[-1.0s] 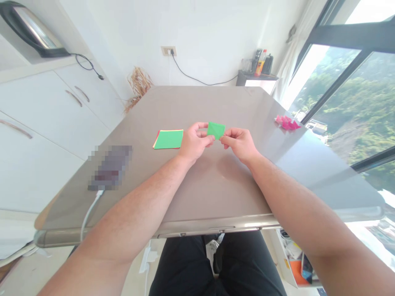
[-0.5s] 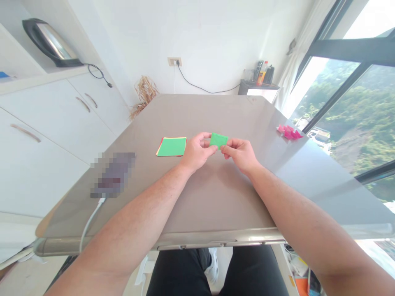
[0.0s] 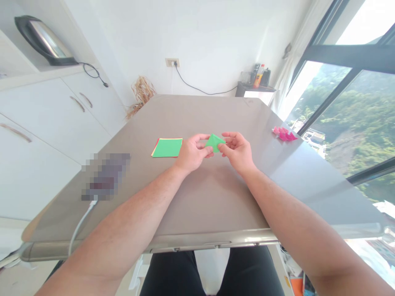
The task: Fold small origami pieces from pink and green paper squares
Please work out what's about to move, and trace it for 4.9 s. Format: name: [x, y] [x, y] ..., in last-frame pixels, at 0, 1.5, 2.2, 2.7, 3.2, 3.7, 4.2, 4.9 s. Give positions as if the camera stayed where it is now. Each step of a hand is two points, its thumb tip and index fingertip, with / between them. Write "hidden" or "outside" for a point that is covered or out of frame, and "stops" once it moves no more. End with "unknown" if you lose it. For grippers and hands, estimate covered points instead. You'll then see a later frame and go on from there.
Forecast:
left hand: [215, 148]/[213, 138] [213, 142]/[210, 137] [213, 144]/[211, 138] [211, 144]/[211, 139] [211, 144]/[211, 139] [208, 144]/[210, 140] [208, 144]/[208, 141] [217, 145]/[214, 147]
right hand: [219, 145]/[222, 137] [223, 146]/[219, 139] [225, 147]/[219, 139] [225, 147]/[219, 140] [225, 147]/[219, 140] [224, 147]/[216, 142] [225, 146]/[221, 145] [223, 146]/[220, 146]

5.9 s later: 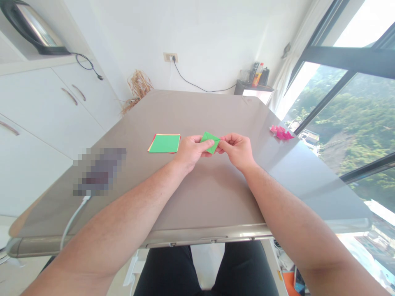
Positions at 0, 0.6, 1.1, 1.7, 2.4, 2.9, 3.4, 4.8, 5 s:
left hand: [216, 140]/[215, 143] [217, 141]/[216, 145] [215, 145]/[213, 142] [216, 143]/[211, 144] [213, 139]/[211, 142] [213, 138]/[211, 142] [215, 142]/[211, 145] [211, 139]/[208, 143] [210, 139]/[207, 143]

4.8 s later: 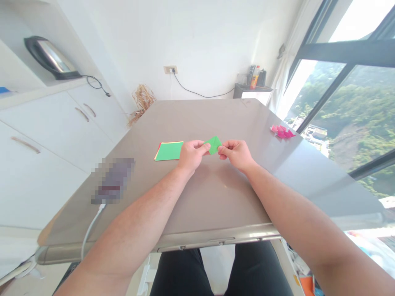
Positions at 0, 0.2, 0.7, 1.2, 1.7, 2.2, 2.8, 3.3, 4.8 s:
right hand: [218, 149]/[221, 153] [219, 149]/[221, 153] [220, 148]/[223, 151] [216, 142]/[219, 144] [218, 148]/[219, 149] [220, 149]/[214, 148] [223, 148]/[214, 144] stops

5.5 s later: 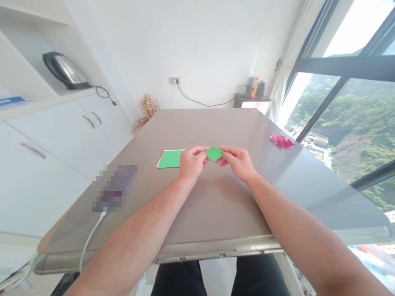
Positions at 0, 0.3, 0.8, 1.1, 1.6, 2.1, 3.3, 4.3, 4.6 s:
folded green origami paper: [214, 154] [215, 154] [215, 154] [215, 154] [215, 156] [215, 156] [219, 158] stops
left hand: [207, 153]/[210, 149] [208, 153]/[212, 149] [208, 153]/[212, 149] [208, 154]/[212, 149] [208, 154]/[208, 152] [212, 151]/[208, 150] [219, 157]/[215, 155] stops
right hand: [222, 155]/[215, 150] [223, 157]/[213, 151] [223, 157]/[213, 150] [224, 157]/[213, 151] [224, 156]/[217, 155] [222, 158]/[217, 157] [218, 157]/[219, 159] stops

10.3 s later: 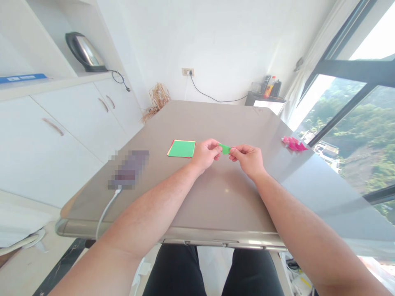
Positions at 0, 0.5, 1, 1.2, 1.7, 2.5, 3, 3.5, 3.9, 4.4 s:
folded green origami paper: [225, 150] [225, 152] [225, 156] [225, 156] [225, 154] [231, 152] [223, 152] [228, 158] stops
left hand: [223, 148]/[221, 148] [225, 150]/[228, 146] [226, 150]/[229, 146] [225, 150]/[228, 146] [222, 154]/[228, 146] [229, 156]/[226, 148] [225, 151]/[220, 148] [230, 160]/[226, 161] [228, 156]/[223, 159] [227, 156]/[223, 160]
right hand: [230, 149]/[230, 152] [225, 154]/[228, 157] [223, 154]/[227, 155] [224, 154]/[227, 154] [230, 155]/[226, 150] [231, 154]/[232, 149] [231, 156]/[224, 155] [228, 158]/[231, 158] stops

